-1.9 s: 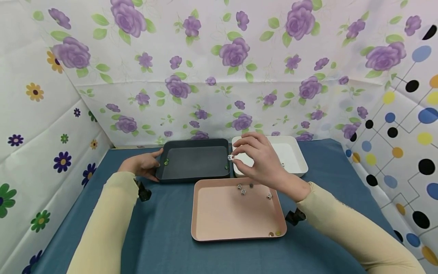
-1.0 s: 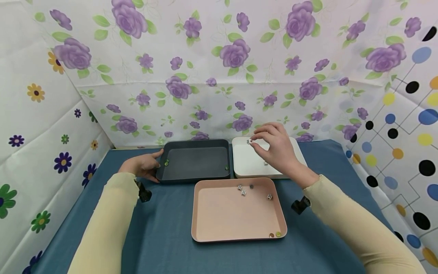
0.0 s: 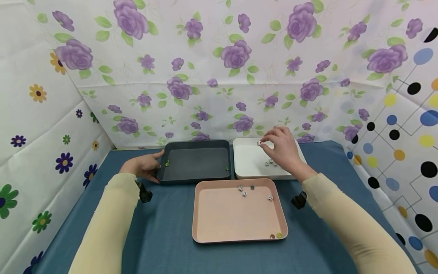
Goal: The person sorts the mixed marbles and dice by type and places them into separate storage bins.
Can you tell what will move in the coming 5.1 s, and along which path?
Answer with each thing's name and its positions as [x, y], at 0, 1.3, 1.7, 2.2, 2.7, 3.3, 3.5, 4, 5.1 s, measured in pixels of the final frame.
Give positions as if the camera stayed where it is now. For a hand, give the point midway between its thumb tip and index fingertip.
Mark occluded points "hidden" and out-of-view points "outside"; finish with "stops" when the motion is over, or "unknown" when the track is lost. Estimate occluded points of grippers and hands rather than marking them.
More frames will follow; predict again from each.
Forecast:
white die: [259, 143] [261, 159] hidden hidden hidden hidden hidden [275, 160] [275, 160]
right hand: [258, 145] [259, 160] [259, 159] [260, 158] [259, 157] [253, 162] [250, 165] [242, 177] [241, 190]

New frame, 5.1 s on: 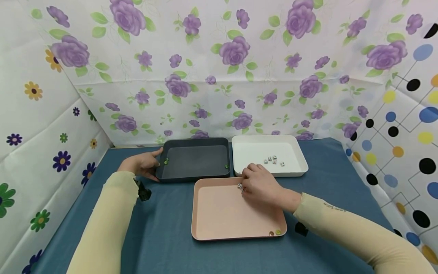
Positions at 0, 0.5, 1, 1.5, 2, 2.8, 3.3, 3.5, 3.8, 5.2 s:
white die: [243, 190] [243, 192] [243, 197] [242, 185] [250, 166] [252, 164] [256, 159] [258, 155] [258, 154] [262, 152]
right hand: [240, 188] [240, 191] [240, 194] [242, 182] [249, 166] [251, 165] [256, 159] [258, 156] [259, 153] [260, 152]

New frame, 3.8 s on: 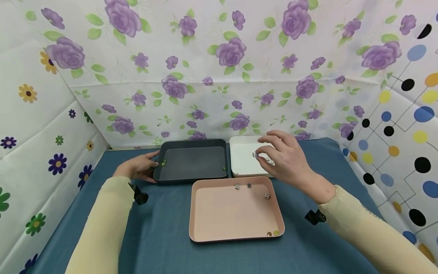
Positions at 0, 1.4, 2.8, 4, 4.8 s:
white die: [255, 155] [260, 153] [257, 164] stops
right hand: [256, 154] [257, 153] [258, 154] [254, 156] [254, 172]

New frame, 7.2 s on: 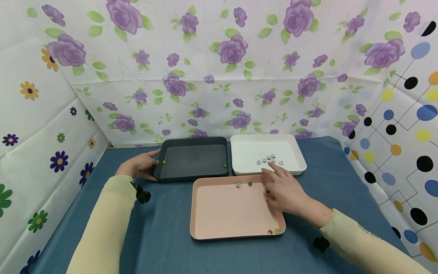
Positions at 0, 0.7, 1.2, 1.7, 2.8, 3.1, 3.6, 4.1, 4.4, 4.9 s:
white die: [266, 196] [264, 183] [264, 175] [263, 164] [271, 156] [278, 149] [284, 146] [283, 150] [281, 155] [279, 160]
right hand: [266, 194] [263, 181] [263, 173] [263, 164] [271, 156] [277, 150] [284, 148] [282, 150] [279, 155] [277, 159]

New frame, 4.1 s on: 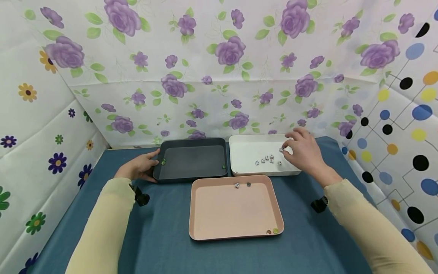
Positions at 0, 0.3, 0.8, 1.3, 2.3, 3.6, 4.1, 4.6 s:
white die: [281, 150] [279, 155] [277, 160] [277, 166] stops
right hand: [280, 151] [277, 155] [275, 159] [276, 159] [275, 153] [260, 165] [257, 184] [262, 224]

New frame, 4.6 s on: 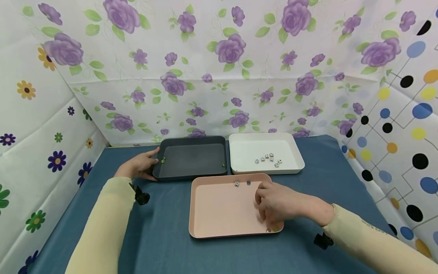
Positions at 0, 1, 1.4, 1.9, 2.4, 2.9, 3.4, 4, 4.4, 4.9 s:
brown glass marble: [268, 230] [258, 207] [244, 166] [229, 153] [225, 152] [222, 153] [219, 159] [218, 164] [219, 170] [219, 170]
right hand: [261, 222] [254, 204] [241, 166] [228, 153] [223, 152] [220, 153] [216, 158] [216, 159] [217, 156] [222, 151]

